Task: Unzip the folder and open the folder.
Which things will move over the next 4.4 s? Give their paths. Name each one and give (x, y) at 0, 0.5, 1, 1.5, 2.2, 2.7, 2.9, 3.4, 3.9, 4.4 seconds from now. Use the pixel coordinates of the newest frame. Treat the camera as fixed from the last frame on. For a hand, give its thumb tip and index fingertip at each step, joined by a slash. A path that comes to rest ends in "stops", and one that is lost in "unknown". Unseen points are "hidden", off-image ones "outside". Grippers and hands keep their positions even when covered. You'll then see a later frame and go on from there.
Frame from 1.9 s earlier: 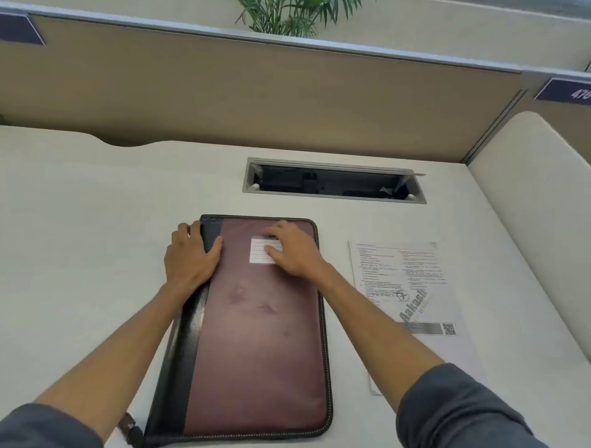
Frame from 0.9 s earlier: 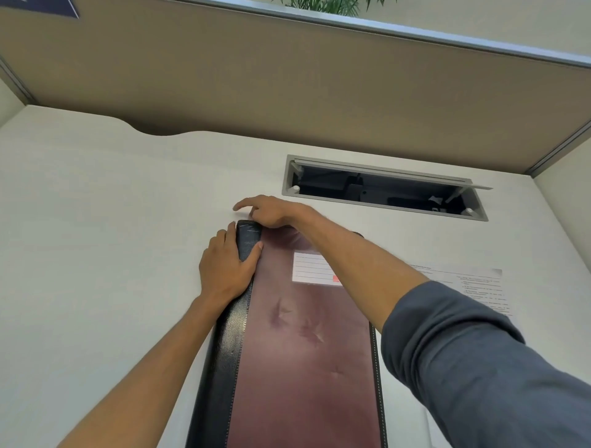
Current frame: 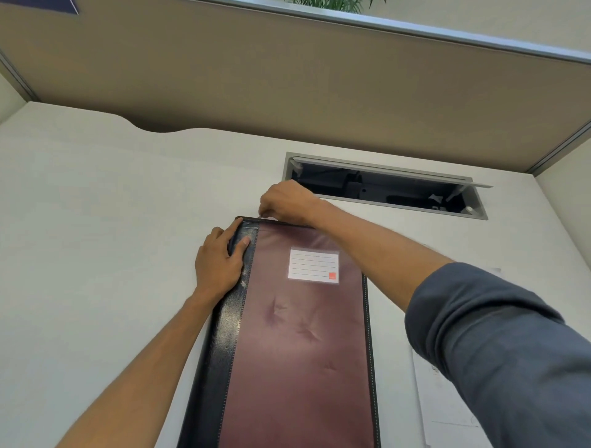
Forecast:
maroon and black zip folder: (286, 336) (286, 339) (285, 342) (283, 337) (286, 330) (283, 329) stops
left hand: (246, 236)/(239, 216) (249, 237)/(241, 217) (251, 236)/(246, 217) (273, 226)/(269, 218) (267, 222)/(262, 216) (266, 224)/(261, 218) (267, 224)/(262, 219) (340, 229)/(330, 231) (351, 224)/(346, 225) (349, 224)/(345, 227)
right hand: (265, 210)/(263, 214) (275, 210)/(279, 220) (308, 215)/(310, 224) (300, 211)/(295, 219) (346, 216)/(341, 221) (371, 247)/(367, 249) (373, 251)/(369, 255) (372, 248)/(366, 247) (373, 270)/(365, 270) (378, 333)/(372, 330)

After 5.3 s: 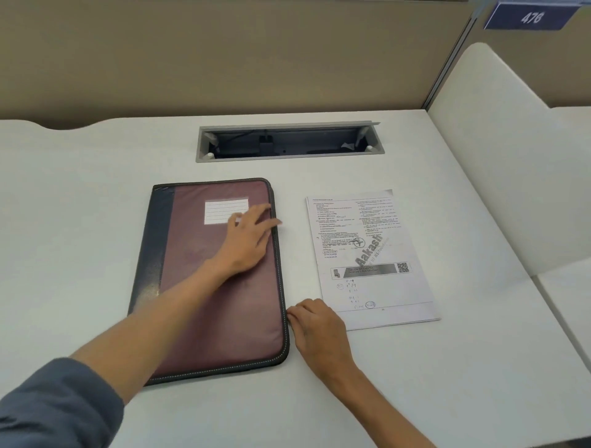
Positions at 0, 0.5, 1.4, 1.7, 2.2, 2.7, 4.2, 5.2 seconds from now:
maroon and black zip folder: (211, 270) (204, 287) (210, 281) (209, 284) (208, 286) (207, 286) (203, 284) (210, 282)
left hand: (266, 230)/(278, 223) (279, 307)/(285, 306) (281, 295)/(287, 301) (279, 319)/(285, 301) (263, 373)/(254, 388) (256, 373)/(260, 387) (101, 409)/(88, 437) (144, 407)/(143, 356)
right hand: (292, 322)/(291, 323) (291, 328)/(289, 333) (266, 379)/(268, 386) (262, 379)/(261, 380) (260, 380)/(256, 375) (284, 368)/(285, 356) (279, 346)/(285, 354) (285, 345)/(289, 351)

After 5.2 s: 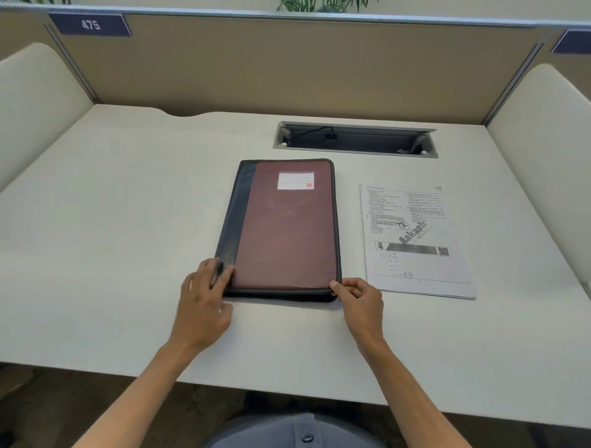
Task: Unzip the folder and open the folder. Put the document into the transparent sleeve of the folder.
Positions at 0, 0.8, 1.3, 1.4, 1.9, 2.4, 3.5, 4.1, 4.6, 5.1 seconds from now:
maroon and black zip folder: (282, 222) (300, 227) (293, 225) (281, 225) (243, 230) (241, 232) stops
left hand: (220, 305)/(224, 270) (310, 308)/(285, 275) (299, 239)/(298, 206) (278, 236)/(279, 198) (154, 209)/(134, 179) (105, 245)/(79, 230) (243, 254)/(231, 240) (377, 279)/(374, 249) (388, 290)/(383, 266) (388, 289)/(381, 268)
right hand: (332, 282)/(335, 288) (355, 291)/(360, 293) (333, 235)/(323, 227) (316, 245)/(314, 232) (299, 294)/(307, 263) (297, 295)/(304, 264) (405, 264)/(413, 253) (452, 263)/(471, 261) (449, 257)/(466, 266) (448, 242)/(453, 247)

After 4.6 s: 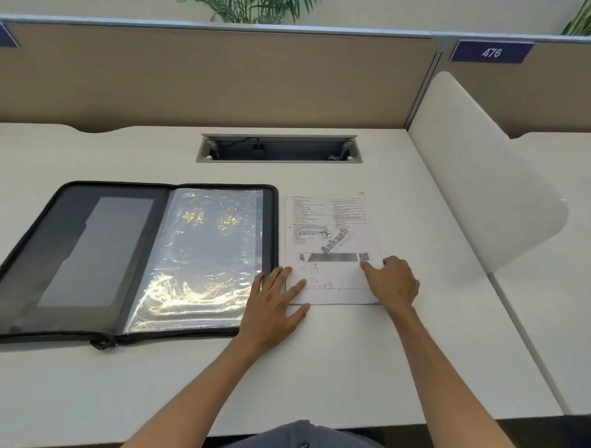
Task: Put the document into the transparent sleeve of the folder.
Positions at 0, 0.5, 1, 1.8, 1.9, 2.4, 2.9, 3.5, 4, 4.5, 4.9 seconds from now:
stack of printed papers: (332, 244) (331, 243) (337, 227) (361, 192) (360, 202) (363, 204) (332, 218) (276, 219) (283, 212) (288, 199) (290, 168)
left hand: (305, 304)/(303, 279) (305, 303)/(302, 281) (299, 260)/(284, 237) (327, 178)/(332, 170) (329, 185)/(334, 176) (328, 185)/(334, 181) (287, 211)/(296, 211) (220, 200)/(232, 211) (215, 202)/(207, 186) (217, 205)/(209, 199) (221, 198)/(216, 184)
right hand: (366, 262)/(384, 269) (364, 248)/(371, 251) (377, 245)/(377, 235) (399, 202)/(400, 189) (398, 205)/(398, 191) (394, 213)/(389, 209) (364, 211)/(358, 208) (306, 224)/(302, 217) (311, 216)/(308, 209) (315, 205)/(311, 198) (313, 180)/(312, 172)

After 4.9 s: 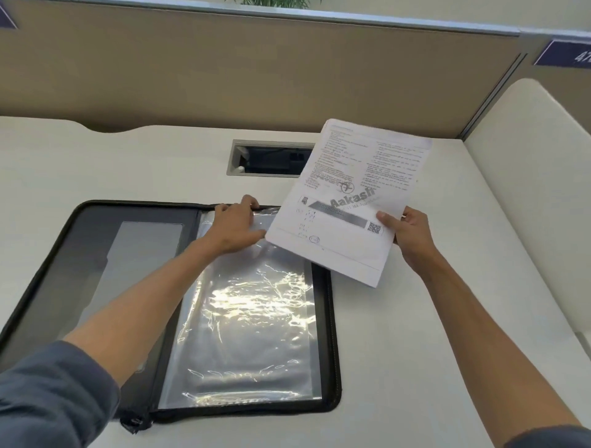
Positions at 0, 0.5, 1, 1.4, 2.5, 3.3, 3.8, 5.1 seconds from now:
stack of printed papers: (351, 199) (347, 136) (306, 113) (278, 122) (269, 152) (270, 148) (265, 151) (254, 193)
left hand: (264, 229)/(256, 210) (261, 215)/(261, 214) (272, 213)/(277, 215) (271, 215)/(275, 217) (247, 211)/(248, 213) (212, 210)/(220, 215) (210, 205)/(215, 211) (219, 176)/(208, 173)
right hand: (379, 215)/(376, 205) (364, 165)/(365, 155) (324, 144)/(324, 139) (300, 148)/(301, 143) (294, 163)/(291, 161) (295, 162)/(292, 159) (291, 165)/(287, 162) (284, 197)/(280, 193)

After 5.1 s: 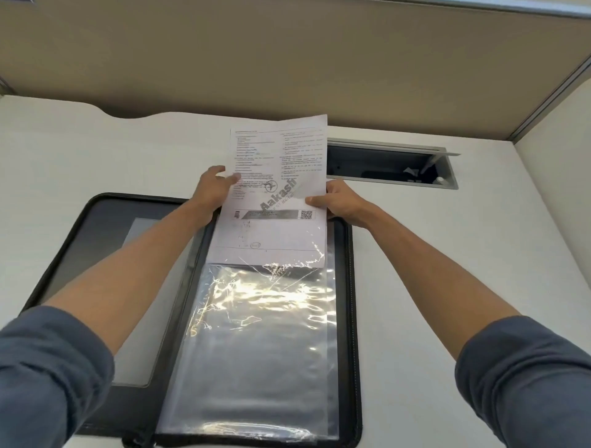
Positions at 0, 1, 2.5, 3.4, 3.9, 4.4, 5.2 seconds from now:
stack of printed papers: (275, 194) (273, 209) (270, 215) (271, 143) (317, 89) (454, 193) (505, 280)
left hand: (239, 173)/(227, 169) (235, 162)/(234, 157) (227, 163)/(229, 148) (246, 134)/(248, 123) (265, 94)/(270, 81) (390, 196)/(397, 191) (448, 282)/(452, 263)
right hand: (308, 201)/(304, 195) (314, 210)/(310, 206) (311, 209)/(309, 205) (313, 143)/(309, 140) (373, 107)/(366, 98) (504, 223)/(505, 205) (538, 311)/(542, 297)

